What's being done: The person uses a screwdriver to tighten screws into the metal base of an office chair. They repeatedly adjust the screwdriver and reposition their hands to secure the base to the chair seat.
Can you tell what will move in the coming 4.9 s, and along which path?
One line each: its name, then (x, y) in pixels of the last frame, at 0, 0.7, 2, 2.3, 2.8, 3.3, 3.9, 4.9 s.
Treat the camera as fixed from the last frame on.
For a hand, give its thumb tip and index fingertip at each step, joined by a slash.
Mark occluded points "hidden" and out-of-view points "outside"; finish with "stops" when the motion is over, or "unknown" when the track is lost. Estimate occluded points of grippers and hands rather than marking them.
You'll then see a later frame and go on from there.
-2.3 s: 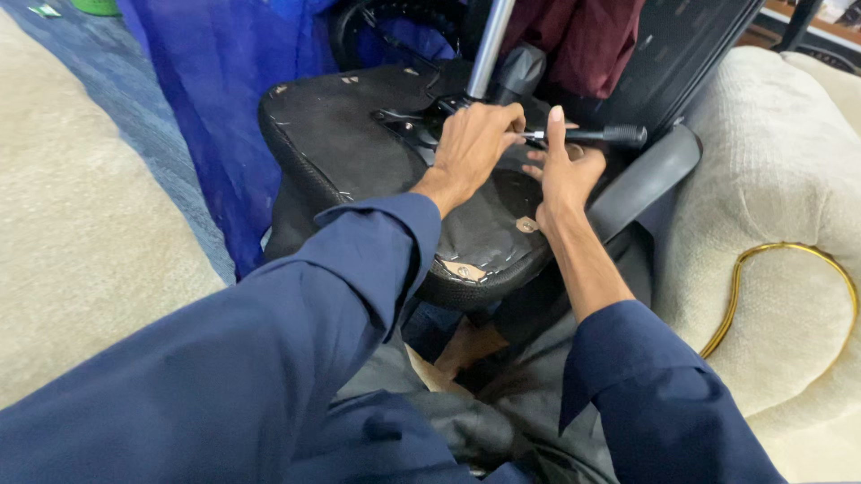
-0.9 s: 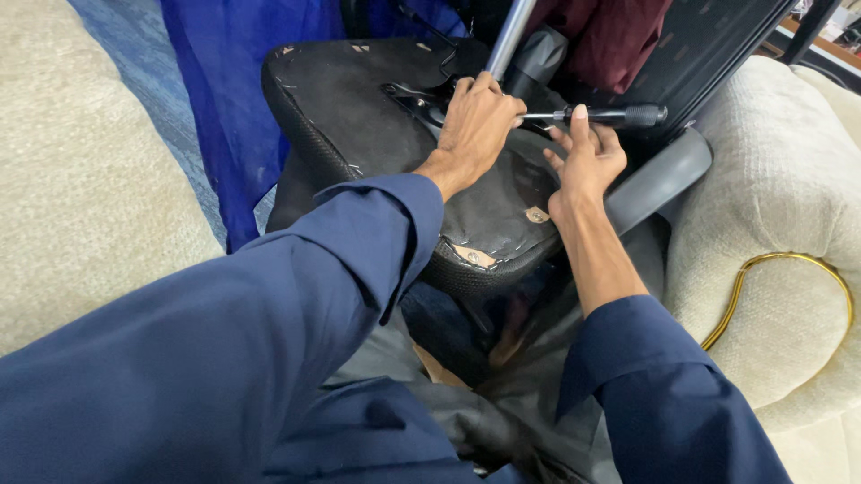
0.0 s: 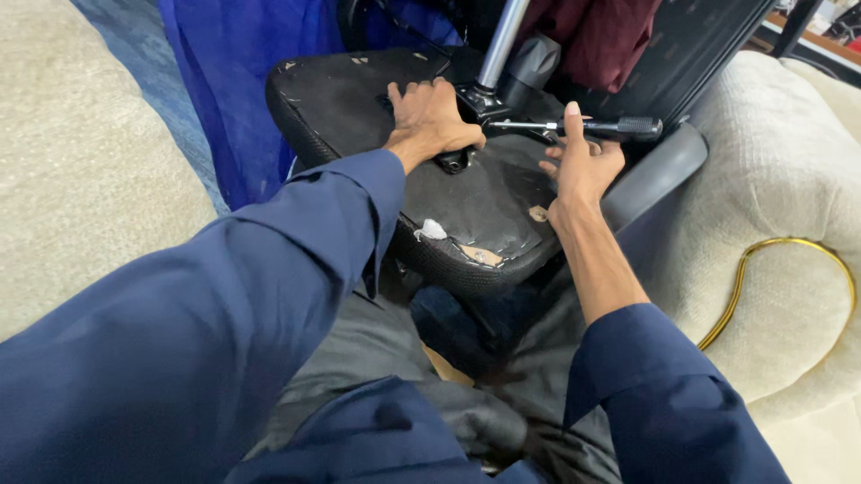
black-handled screwdriver: (589, 128) (601, 126) (589, 140) (582, 129) (578, 143) (562, 146) (553, 151) (522, 175)
black metal chair base with chrome cylinder: (476, 105) (483, 103) (476, 111) (475, 104) (488, 127) stops
left hand: (477, 145)/(438, 96) (482, 146)/(446, 104) (474, 141)/(458, 81) (486, 127)/(489, 94) (518, 121)/(509, 123) (485, 128)/(494, 140) (471, 135)/(492, 141) (455, 158)/(468, 154)
right hand: (571, 107)/(574, 124) (583, 104)/(584, 118) (578, 123)/(566, 133) (569, 121)/(561, 127) (563, 136)/(567, 142) (551, 143)/(554, 143) (540, 148)/(553, 135) (512, 157)/(510, 164)

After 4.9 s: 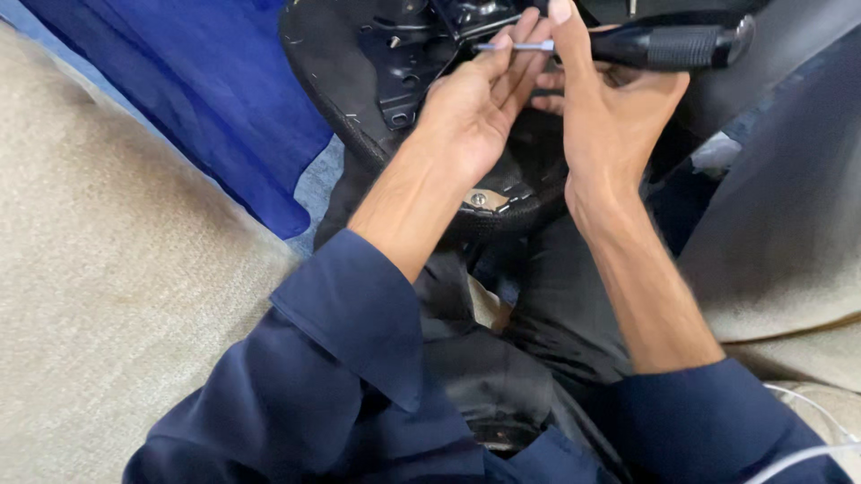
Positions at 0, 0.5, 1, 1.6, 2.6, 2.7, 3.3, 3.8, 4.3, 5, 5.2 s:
black-handled screwdriver: (612, 46) (589, 65) (607, 46) (603, 84) (602, 65) (601, 65) (607, 62) outside outside stops
left hand: (498, 37)/(523, 23) (479, 60)/(514, 49) (506, 48)/(526, 58) (494, 74)/(518, 62) (507, 58)/(526, 65) (505, 61)/(525, 71) (504, 54)/(525, 63) (449, 20)/outside (461, 64)/outside (474, 61)/outside (445, 64)/(402, 8)
right hand: (564, 26)/(572, 35) (531, 62)/(540, 65) (575, 52)/(586, 29) (553, 43)/(561, 34) (559, 58)/(579, 24) (557, 55)/(572, 28) (562, 45)/(570, 33) outside outside outside outside

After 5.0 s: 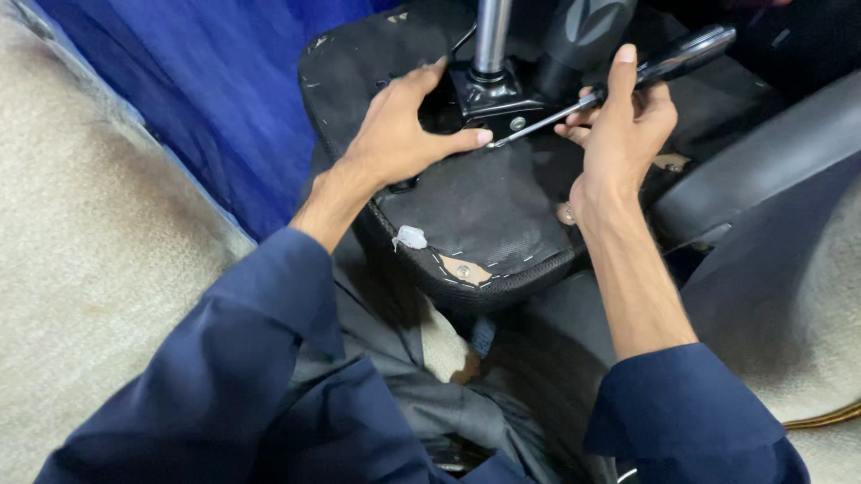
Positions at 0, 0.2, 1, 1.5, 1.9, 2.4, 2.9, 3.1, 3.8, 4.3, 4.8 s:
black-handled screwdriver: (632, 82) (633, 80) (631, 91) (627, 100) (623, 106) (604, 113) (592, 103) (583, 111) (520, 180) (519, 197) (525, 194)
worn black chair seat: (471, 153) (471, 153) (488, 155) (502, 161) (492, 168) (471, 185) (469, 210) stops
left hand: (484, 138)/(440, 59) (459, 139)/(424, 87) (385, 143)/(331, 125) (384, 119)/(334, 90) (363, 101)/(317, 102) (350, 132)/(358, 149) (343, 127)/(292, 119) (423, 126)/(438, 136) (494, 136)/(502, 141) (496, 144)/(514, 150) (509, 130)/(522, 132)
right hand: (632, 48)/(611, 74) (631, 47)/(610, 75) (625, 60)/(606, 71) (630, 75)/(608, 79) (632, 81)/(614, 95) (609, 82)/(587, 97) (594, 86)/(592, 76) (562, 96)/(576, 86) (480, 193)/(497, 177) (484, 230)/(506, 170) (532, 177)/(515, 157)

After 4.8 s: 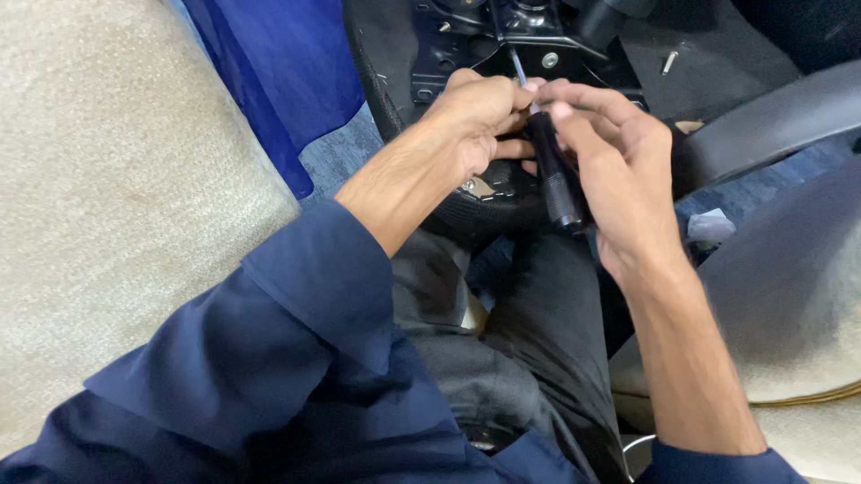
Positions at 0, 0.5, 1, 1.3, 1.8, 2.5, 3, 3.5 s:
black-handled screwdriver: (545, 141) (546, 147) (565, 153) (572, 153) (578, 167) (585, 183) (590, 174) (596, 128)
black metal chair base with chrome cylinder: (529, 27) (529, 27) (536, 29) (540, 27) (545, 21) (545, 34) (556, 30) (566, 7)
left hand: (534, 81)/(546, 87) (523, 73)/(532, 71) (542, 37)/(516, 30) (542, 47)/(514, 41) (540, 57)/outside (539, 74)/outside (547, 67)/outside (567, 35)/outside
right hand: (559, 106)/(542, 91) (524, 97)/(529, 72) (540, 94)/(535, 79) (546, 90)/(539, 79) (547, 95)/(538, 85) (541, 99)/(531, 97) (547, 89)/(538, 92) (560, 55)/(555, 67)

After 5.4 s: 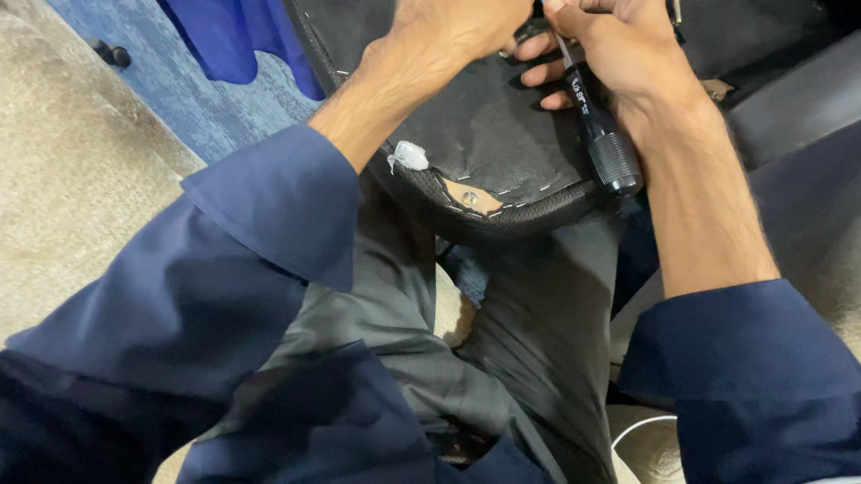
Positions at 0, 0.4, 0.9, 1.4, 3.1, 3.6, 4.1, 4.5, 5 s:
black-handled screwdriver: (581, 97) (580, 96) (581, 100) (595, 86) hidden hidden (642, 2) outside outside
black metal chair base with chrome cylinder: (527, 24) outside stops
left hand: outside/(514, 29) (552, 9)/(559, 24) (555, 6)/(550, 17) (551, 19)/(556, 35) (559, 15)/(540, 6) unknown
right hand: (558, 2)/(539, 20) (563, 5)/(551, 20) (557, 80)/(561, 40) (602, 31)/(554, 38) outside outside outside outside outside

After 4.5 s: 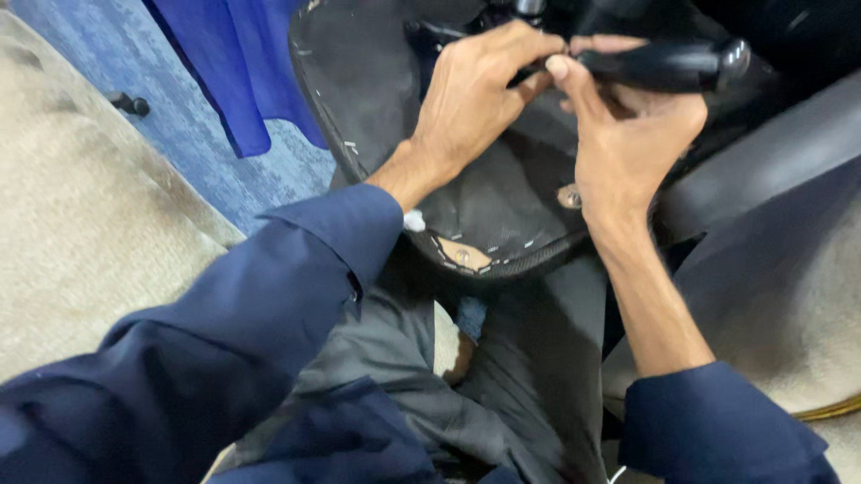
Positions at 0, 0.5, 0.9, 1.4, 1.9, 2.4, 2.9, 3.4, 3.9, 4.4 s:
black-handled screwdriver: (616, 65) (633, 57) (632, 70) (621, 63) (634, 61) (630, 57) (631, 69) (654, 38) (673, 26) (687, 32)
left hand: (553, 77)/(558, 43) (554, 79)/(568, 35) (536, 88)/(569, 52) (552, 72)/(562, 38) (560, 82)/(578, 28) (548, 72)/(559, 45) (537, 83)/(569, 46) (549, 68)/(559, 40) (553, 77)/(563, 48) (509, 19)/outside
right hand: (561, 57)/(592, 42) (575, 59)/(598, 32) (573, 61)/(621, 30) (575, 68)/(594, 45) (586, 62)/(610, 37) (586, 80)/(635, 35) (574, 56)/(626, 37) (597, 35)/(612, 25) (634, 24)/outside (681, 4)/(670, 8)

